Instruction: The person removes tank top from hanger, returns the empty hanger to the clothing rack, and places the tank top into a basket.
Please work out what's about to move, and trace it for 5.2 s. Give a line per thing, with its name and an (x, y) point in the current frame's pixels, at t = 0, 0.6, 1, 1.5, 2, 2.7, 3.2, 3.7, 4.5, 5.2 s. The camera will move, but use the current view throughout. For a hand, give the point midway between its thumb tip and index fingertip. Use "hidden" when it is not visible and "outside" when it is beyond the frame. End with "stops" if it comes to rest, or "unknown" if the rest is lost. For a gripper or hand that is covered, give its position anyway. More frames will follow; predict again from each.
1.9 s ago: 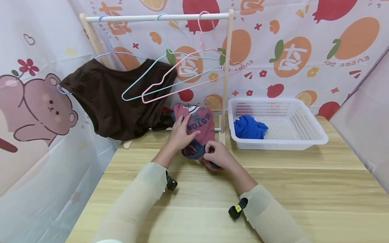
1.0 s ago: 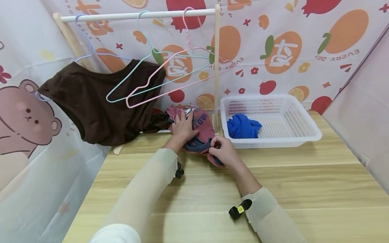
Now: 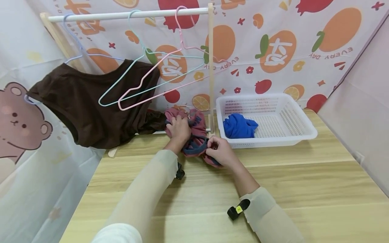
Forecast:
red printed tank top: (193, 132) (193, 126) (195, 125) (195, 126) (197, 130) (202, 134) (206, 134) (226, 122) (225, 121) (201, 140)
left hand: (177, 123) (175, 118) (176, 123) (178, 127) (185, 129) (188, 131) (194, 128) (192, 133) (203, 134) (173, 120)
right hand: (198, 149) (195, 143) (197, 137) (185, 141) (185, 142) (194, 136) (201, 131) (220, 119) (221, 119) (197, 136)

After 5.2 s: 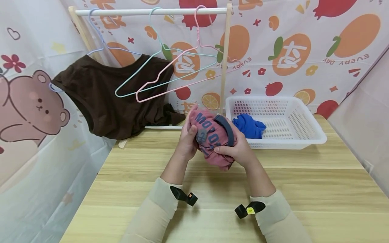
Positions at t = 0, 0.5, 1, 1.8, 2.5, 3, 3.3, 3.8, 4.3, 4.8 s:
red printed tank top: (210, 136) (214, 134) (214, 135) (237, 123) (258, 113) (270, 115) (269, 118) (265, 124) stops
left hand: (185, 115) (212, 127) (214, 130) (238, 121) (246, 114) (252, 134) (250, 135) (249, 136) (247, 140) (245, 141)
right hand: (207, 132) (208, 128) (205, 133) (230, 120) (251, 106) (264, 106) (261, 111) (252, 120) (250, 124) (251, 124)

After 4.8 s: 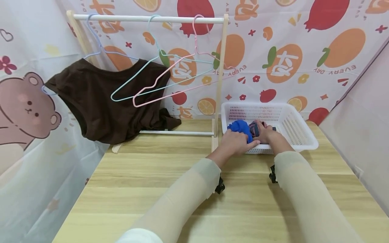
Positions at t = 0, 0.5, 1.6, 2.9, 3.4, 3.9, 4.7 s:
red printed tank top: (258, 130) (258, 130) (261, 130) (270, 132) stops
left hand: (241, 146) (241, 145) (242, 136) (166, 137) (117, 111) (85, 65) (90, 46)
right hand: (246, 129) (246, 129) (247, 121) (209, 88) (207, 90) stops

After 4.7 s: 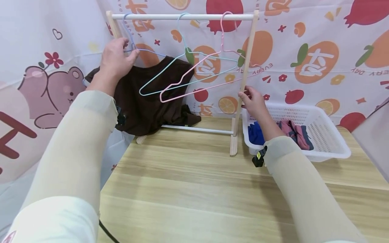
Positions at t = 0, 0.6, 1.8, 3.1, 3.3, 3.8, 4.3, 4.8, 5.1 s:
lavender blue hanger: (136, 51) (135, 51) (138, 52) (126, 54) (128, 64) (132, 85) (131, 97) (134, 107) (144, 110)
dark brown tank top: (145, 96) (145, 97) (147, 98) (141, 100) (143, 107) (145, 120) (146, 128) (147, 133) (151, 135)
left hand: (121, 44) (123, 48) (127, 50) (114, 53) (116, 63) (120, 86) (120, 97) (121, 110) (132, 111)
right hand: (230, 89) (230, 90) (230, 89) (231, 88) (231, 88) (231, 89) (238, 91) (235, 99) (231, 105)

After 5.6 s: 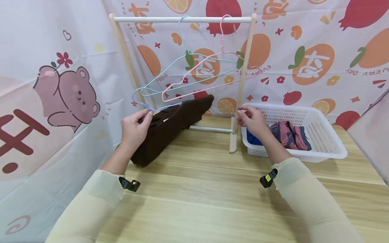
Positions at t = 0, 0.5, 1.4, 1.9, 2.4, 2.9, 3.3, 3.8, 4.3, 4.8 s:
lavender blue hanger: (151, 113) (157, 116) (192, 116) (199, 120) (198, 121) (195, 119) (192, 117) (187, 116) (185, 114) (184, 113)
dark brown tank top: (164, 130) (167, 131) (190, 136) (193, 140) (193, 143) (193, 139) (192, 137) (192, 135) (192, 134) (191, 132)
left hand: (141, 114) (145, 118) (182, 116) (189, 120) (187, 120) (184, 119) (182, 116) (177, 113) (174, 113) (175, 110)
right hand: (228, 109) (228, 113) (222, 116) (217, 123) (213, 124) (221, 123) (227, 122) (231, 122) (234, 120) (237, 117)

